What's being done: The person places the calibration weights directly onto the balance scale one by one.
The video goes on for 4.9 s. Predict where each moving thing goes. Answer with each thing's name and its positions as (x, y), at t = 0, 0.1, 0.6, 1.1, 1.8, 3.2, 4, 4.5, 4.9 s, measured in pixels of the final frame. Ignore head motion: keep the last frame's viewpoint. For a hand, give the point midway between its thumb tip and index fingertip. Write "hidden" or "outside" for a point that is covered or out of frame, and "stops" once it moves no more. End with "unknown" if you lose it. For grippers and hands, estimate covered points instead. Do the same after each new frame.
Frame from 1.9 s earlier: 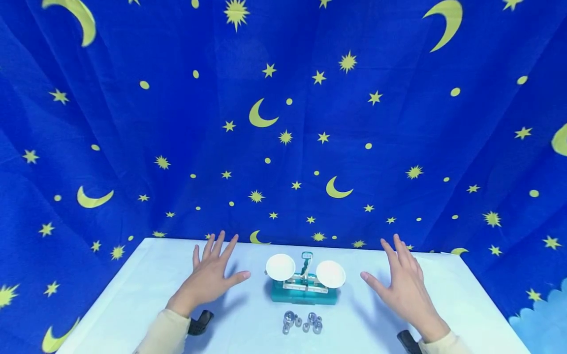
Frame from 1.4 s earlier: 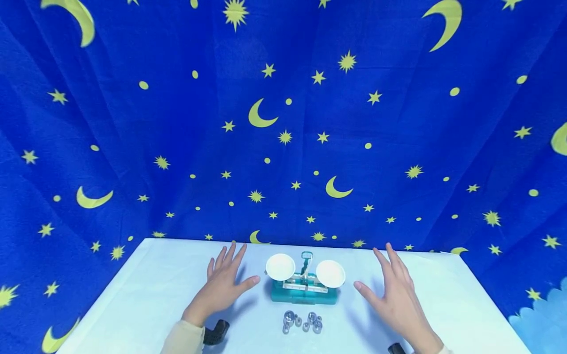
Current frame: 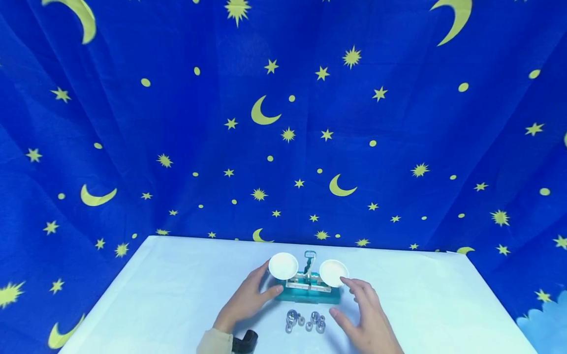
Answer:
medium chrome calibration weight: (321, 325) (321, 325) (321, 325) (321, 325) (320, 325) (321, 324) (323, 323) (327, 317) (327, 314)
right hand: (333, 293) (329, 296) (318, 306) (315, 317) (318, 322) (319, 323) (320, 320) (325, 313) (326, 312)

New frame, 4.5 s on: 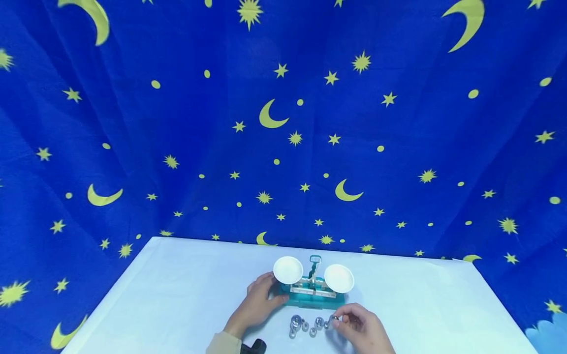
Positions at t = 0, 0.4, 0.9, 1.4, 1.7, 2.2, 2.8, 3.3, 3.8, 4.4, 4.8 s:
medium chrome calibration weight: (332, 323) (333, 320) (334, 310) (336, 298) (337, 292) (339, 281) (339, 273) stops
right hand: (330, 319) (331, 317) (330, 307) (333, 296) (334, 289) (337, 278) (336, 271) stops

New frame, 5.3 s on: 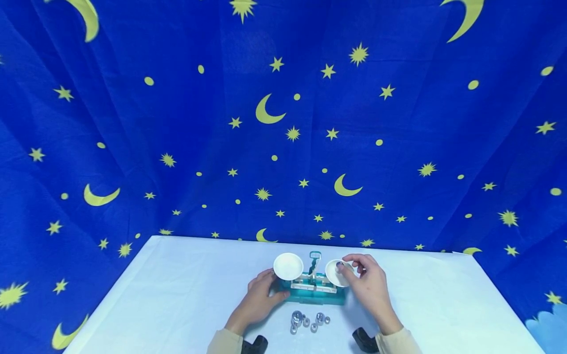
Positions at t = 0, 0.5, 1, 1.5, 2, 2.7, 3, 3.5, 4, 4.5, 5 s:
right hand: (339, 264) (337, 267) (331, 275) (328, 288) (329, 300) (325, 308) (323, 311) (324, 314) (324, 317) stops

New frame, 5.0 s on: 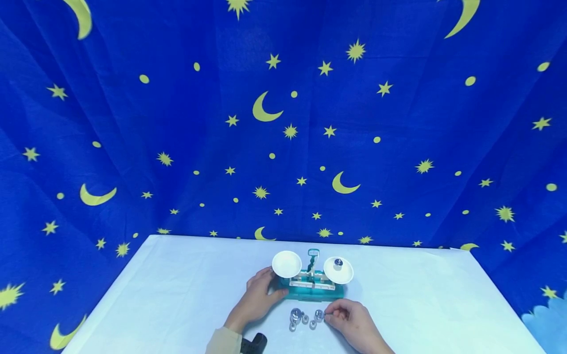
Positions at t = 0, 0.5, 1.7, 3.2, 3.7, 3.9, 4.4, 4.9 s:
small chrome calibration weight: (325, 317) (326, 316) (327, 313) (338, 297) (342, 289) (341, 286) (343, 279) (344, 274)
right hand: (323, 316) (323, 314) (325, 309) (335, 296) (339, 288) (339, 285) (341, 278) (342, 274)

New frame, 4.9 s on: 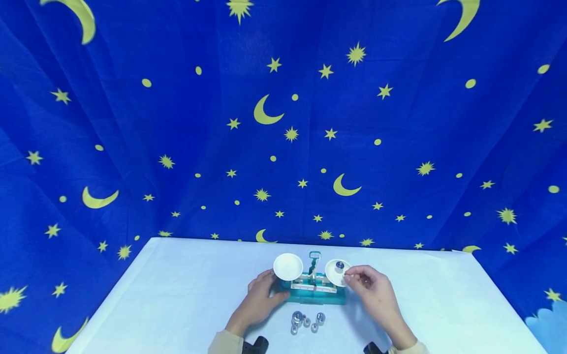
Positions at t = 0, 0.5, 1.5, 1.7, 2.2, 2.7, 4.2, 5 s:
right hand: (344, 277) (345, 273) (345, 270) (345, 270) (345, 270) (345, 270) (343, 284) (333, 296)

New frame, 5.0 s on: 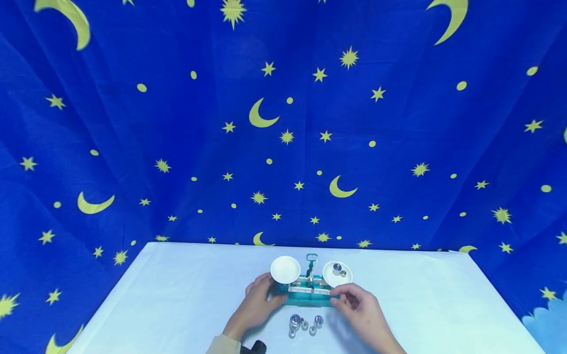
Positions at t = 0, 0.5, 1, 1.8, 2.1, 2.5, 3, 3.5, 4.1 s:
right hand: (330, 298) (323, 306) (318, 311) (315, 319) stops

